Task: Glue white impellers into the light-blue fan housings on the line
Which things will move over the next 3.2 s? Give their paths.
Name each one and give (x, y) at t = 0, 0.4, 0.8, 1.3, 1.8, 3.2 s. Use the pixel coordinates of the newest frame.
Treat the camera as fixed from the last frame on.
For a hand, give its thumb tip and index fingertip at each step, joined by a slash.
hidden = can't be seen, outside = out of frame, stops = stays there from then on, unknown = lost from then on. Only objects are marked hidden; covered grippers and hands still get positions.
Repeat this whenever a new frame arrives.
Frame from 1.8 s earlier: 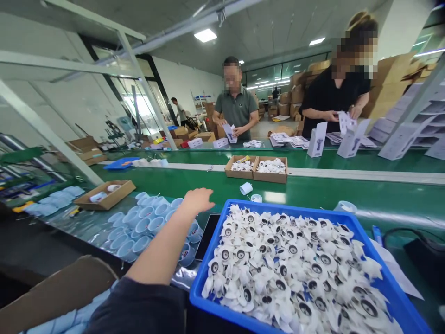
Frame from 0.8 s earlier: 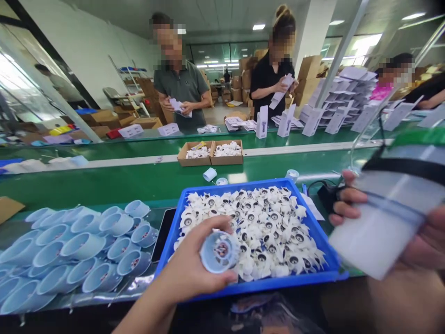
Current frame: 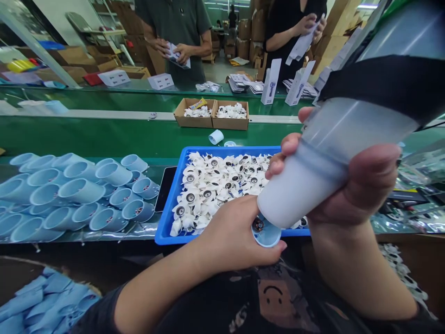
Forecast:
white glue dispenser with black tape: (351, 130) (346, 127) (341, 131) (346, 137) (382, 166) (382, 166)
light-blue fan housing: (266, 230) (265, 225) (264, 221) (253, 213) (190, 185) (227, 205)
left hand: (281, 245)/(270, 223) (279, 239)/(268, 219) (277, 234)/(268, 215) (260, 228)/(259, 196) (207, 189)/(200, 175) (233, 219)/(231, 188)
right hand: (389, 147)/(304, 149) (357, 141)/(300, 142) (346, 130)/(293, 143) (362, 131)/(314, 116) unknown

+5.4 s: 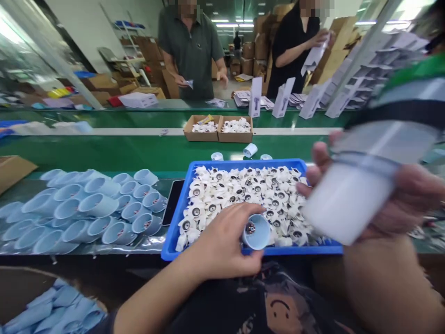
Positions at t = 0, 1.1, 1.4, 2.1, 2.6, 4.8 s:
white glue dispenser with black tape: (375, 158) (376, 171) (376, 171) (376, 171) (376, 171) hidden
light-blue fan housing: (256, 232) (209, 210) (206, 211) (204, 211) (231, 237) (203, 161)
light-blue fan housing: (145, 176) (145, 176) (145, 176) (145, 176) (145, 176) (102, 164)
left hand: (256, 251)/(263, 213) (224, 215)/(215, 198) (222, 215)/(213, 198) (221, 214)/(209, 198) (242, 255)/(237, 214) (121, 172)/(102, 158)
right hand: (387, 154)/(316, 139) (324, 190)/(368, 170) (273, 194)/(270, 195) (265, 201)/(268, 199) (267, 224)/(256, 216) unknown

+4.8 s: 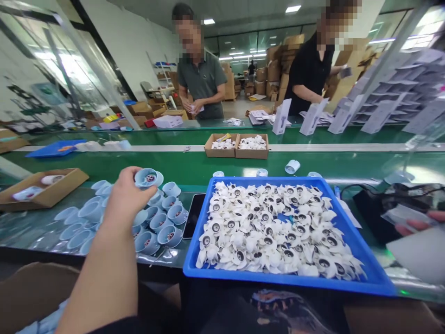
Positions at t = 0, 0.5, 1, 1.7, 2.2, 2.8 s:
white glue dispenser with black tape: hidden (381, 257) (386, 241) (401, 199) (416, 213) (416, 213)
light-blue fan housing: (148, 178) (117, 167) (280, 265) (299, 274) (229, 218) (222, 219)
left hand: (157, 184)/(145, 173) (130, 164)/(111, 159) (293, 293)/(291, 247) (311, 296)/(303, 253) (239, 224)/(231, 206) (236, 224)/(228, 207)

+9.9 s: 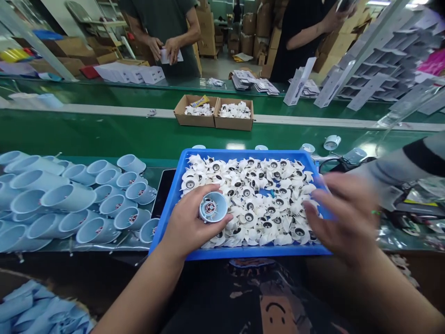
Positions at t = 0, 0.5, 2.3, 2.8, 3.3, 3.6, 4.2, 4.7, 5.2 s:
white glue dispenser with black tape: (403, 164) (403, 164) (403, 164) (416, 164) (437, 163) (400, 153) (405, 188) (410, 220) (410, 220)
light-blue fan housing: (213, 207) (202, 211) (182, 146) stops
light-blue fan housing: (131, 163) (131, 163) hidden (132, 139) (272, 246) (287, 267) (235, 224) (194, 199) (197, 202)
left hand: (230, 215)/(221, 190) (227, 220)/(217, 195) (156, 152)/(146, 147) (148, 148)/(113, 115) (283, 279)/(282, 219) (319, 303)/(295, 243) (249, 242)/(245, 203) (212, 205)/(201, 185) (213, 209)/(205, 188)

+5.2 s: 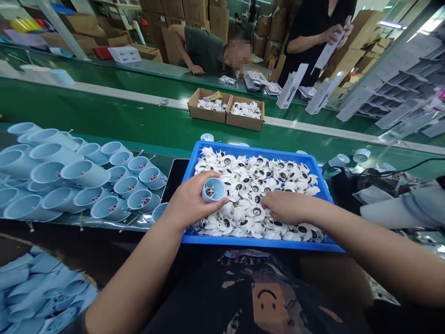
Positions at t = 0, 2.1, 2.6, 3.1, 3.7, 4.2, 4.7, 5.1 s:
white glue dispenser with black tape: (410, 208) (410, 208) outside outside outside (443, 207) (410, 212) (410, 212)
light-blue fan housing: (213, 190) (206, 142) stops
light-blue fan housing: hidden (134, 167) (150, 135) (273, 236) (295, 255) (257, 212) (222, 196) (222, 197)
left hand: (227, 199)/(220, 179) (148, 179)/(149, 168) (158, 148)/(148, 130) (292, 264)/(274, 218) (316, 275)/(305, 246) (272, 231)/(268, 199) (238, 203)/(232, 184) (236, 207)/(230, 185)

